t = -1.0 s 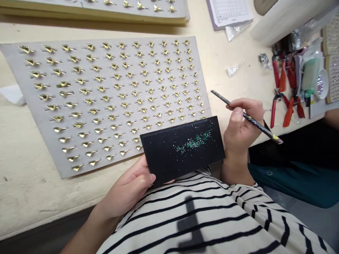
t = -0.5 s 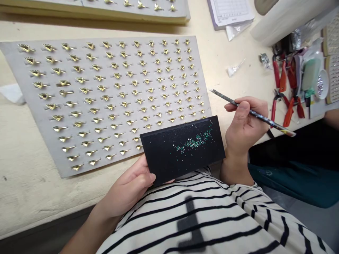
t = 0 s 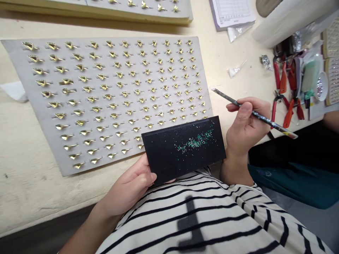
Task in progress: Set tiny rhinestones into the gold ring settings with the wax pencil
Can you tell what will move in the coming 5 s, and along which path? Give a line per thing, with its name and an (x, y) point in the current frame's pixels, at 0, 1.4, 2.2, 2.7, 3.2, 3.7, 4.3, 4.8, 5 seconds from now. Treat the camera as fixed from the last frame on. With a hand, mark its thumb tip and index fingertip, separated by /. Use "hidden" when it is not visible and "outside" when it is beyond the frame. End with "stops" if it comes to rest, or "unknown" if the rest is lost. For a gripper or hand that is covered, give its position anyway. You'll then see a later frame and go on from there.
dark wax pencil with white tip: (254, 114) (262, 120) (272, 135) (270, 140) (271, 135) (271, 137) (272, 135) (263, 117) (263, 117)
right hand: (247, 105)/(238, 104) (258, 109)/(239, 112) (294, 134)/(262, 132) (288, 135)/(259, 137) (291, 130)/(261, 132) (289, 133)/(260, 134) (295, 132)/(265, 133) (261, 108)/(241, 110) (261, 108)/(242, 111)

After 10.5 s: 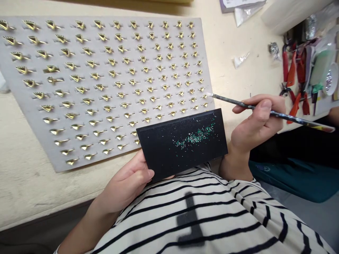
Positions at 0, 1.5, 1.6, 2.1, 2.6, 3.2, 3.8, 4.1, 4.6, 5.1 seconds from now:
dark wax pencil with white tip: (271, 112) (275, 115) (281, 121) (282, 132) (282, 130) (271, 110) stops
right hand: (270, 101)/(245, 104) (278, 105)/(252, 106) (292, 111)/(260, 112) (307, 127)/(269, 127) (307, 124)/(270, 126) (273, 99)/(247, 103) stops

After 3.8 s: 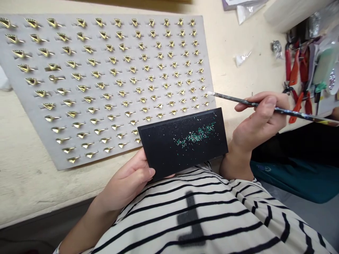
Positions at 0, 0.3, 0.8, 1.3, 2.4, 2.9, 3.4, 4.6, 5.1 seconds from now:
dark wax pencil with white tip: (274, 109) (273, 109) (272, 109) (272, 109) (282, 130) (283, 131) (271, 112) (267, 112) (266, 118)
right hand: (276, 97)/(249, 102) (275, 96)/(248, 102) (273, 97)/(248, 103) (274, 98)/(248, 102) (307, 121)/(273, 128) (306, 124)/(273, 129) (270, 102)/(248, 106) (265, 103)/(243, 107) (252, 113)/(242, 110)

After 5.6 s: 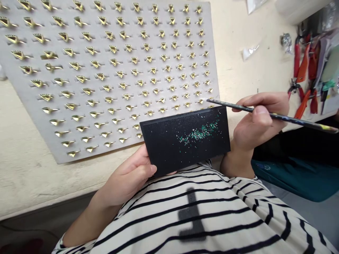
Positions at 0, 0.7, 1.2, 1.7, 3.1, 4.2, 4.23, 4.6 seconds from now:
dark wax pencil with white tip: (270, 115) (275, 112) (275, 112) (282, 118) (286, 125) (271, 108) stops
right hand: (256, 109)/(247, 105) (271, 100)/(248, 105) (270, 101)/(247, 105) (287, 108)/(263, 112) (304, 115)/(273, 121) (268, 98)/(246, 103) stops

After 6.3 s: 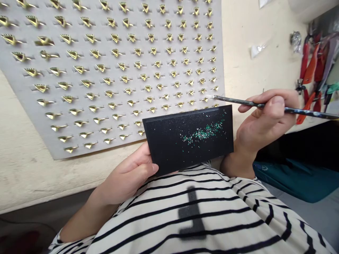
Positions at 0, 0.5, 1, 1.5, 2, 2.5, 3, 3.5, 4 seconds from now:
right hand: (281, 98)/(255, 102) (280, 102)/(258, 102) (277, 101)/(256, 103) (279, 100)/(257, 102) (277, 102)/(259, 102) (273, 106)/(258, 106) (282, 98)/(259, 100) stops

